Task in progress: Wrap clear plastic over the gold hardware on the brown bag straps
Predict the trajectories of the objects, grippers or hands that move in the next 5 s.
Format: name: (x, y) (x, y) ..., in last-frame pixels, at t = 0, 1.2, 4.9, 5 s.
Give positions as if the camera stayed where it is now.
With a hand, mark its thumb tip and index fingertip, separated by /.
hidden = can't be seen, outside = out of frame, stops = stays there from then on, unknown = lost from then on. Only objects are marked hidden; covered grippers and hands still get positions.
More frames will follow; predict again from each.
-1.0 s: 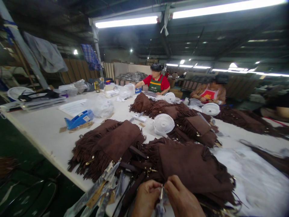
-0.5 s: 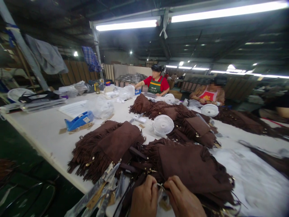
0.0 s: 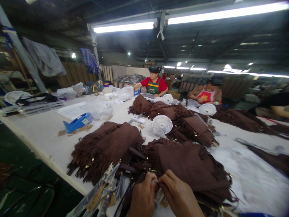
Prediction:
brown fringed bag with plastic-wrapped strap: (190, 166) (188, 169) (122, 144) (122, 144)
brown fringed bag with gold zipper: hidden hidden (191, 167) (184, 164)
left hand: (155, 181)/(158, 184) (159, 184)/(160, 191) unknown
right hand: (163, 183)/(161, 189) (166, 211)/(164, 199) (236, 170)/(230, 167) (215, 175)/(211, 161)

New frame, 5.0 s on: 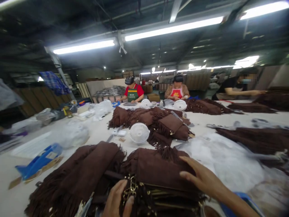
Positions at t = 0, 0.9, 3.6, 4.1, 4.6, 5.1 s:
left hand: (130, 194)/(127, 182) (127, 196)/(132, 194) unknown
right hand: (184, 172)/(181, 158) (176, 194)/(166, 184) (221, 170)/(229, 176) (231, 178)/(229, 181) (244, 169)/(228, 156) (253, 170)/(234, 153)

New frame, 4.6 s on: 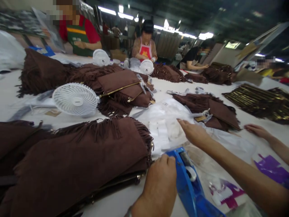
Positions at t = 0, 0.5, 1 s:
white plastic bag of wrappers: (167, 124) (171, 122) (173, 121)
left hand: (168, 170)/(175, 166) (181, 140)/(180, 139) (169, 124)/(170, 123)
right hand: (187, 129)/(178, 120) (195, 131)/(185, 117) (199, 133)/(192, 122)

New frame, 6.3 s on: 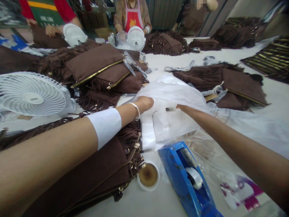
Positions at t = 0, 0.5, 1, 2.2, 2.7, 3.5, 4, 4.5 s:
blue tape dispenser: (190, 181) (190, 181) (190, 181) (190, 181) (190, 181) (201, 186) (213, 189) (207, 190)

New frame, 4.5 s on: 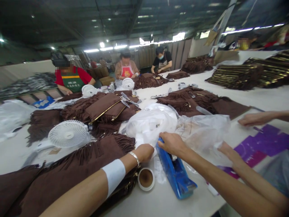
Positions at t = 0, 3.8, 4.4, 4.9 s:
left hand: (150, 154)/(151, 154) (153, 144)/(153, 148) (154, 143)/(153, 148) (154, 148)/(154, 154)
right hand: (160, 141)/(163, 139) (165, 137)/(167, 136) (160, 146)/(161, 146) (164, 138)/(165, 140)

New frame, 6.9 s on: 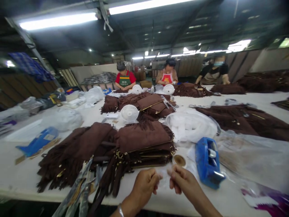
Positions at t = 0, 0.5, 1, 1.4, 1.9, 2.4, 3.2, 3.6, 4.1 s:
small clear plastic wrapper: (163, 176) (139, 189) (133, 192) (129, 192) (115, 201) (110, 194) (113, 183) (114, 182) (114, 190)
brown zipper pull tab with gold ring: hidden hidden hidden hidden (128, 162) (124, 162) (121, 164) stops
left hand: (161, 175)/(158, 182) (136, 187)/(138, 194) (132, 197)/(129, 203) (126, 194)/(130, 206) (119, 189)/(116, 196) (114, 185)/(113, 190) (112, 183)/(111, 189) (112, 182)/(112, 189) (116, 184)/(114, 191)
right hand: (169, 169)/(172, 179) (152, 179)/(152, 177) (136, 186)/(140, 192) (132, 184)/(136, 192) (128, 165)/(131, 165) (123, 159)/(126, 164) (118, 162)/(122, 164) (118, 162)/(123, 163) (116, 164)/(119, 163)

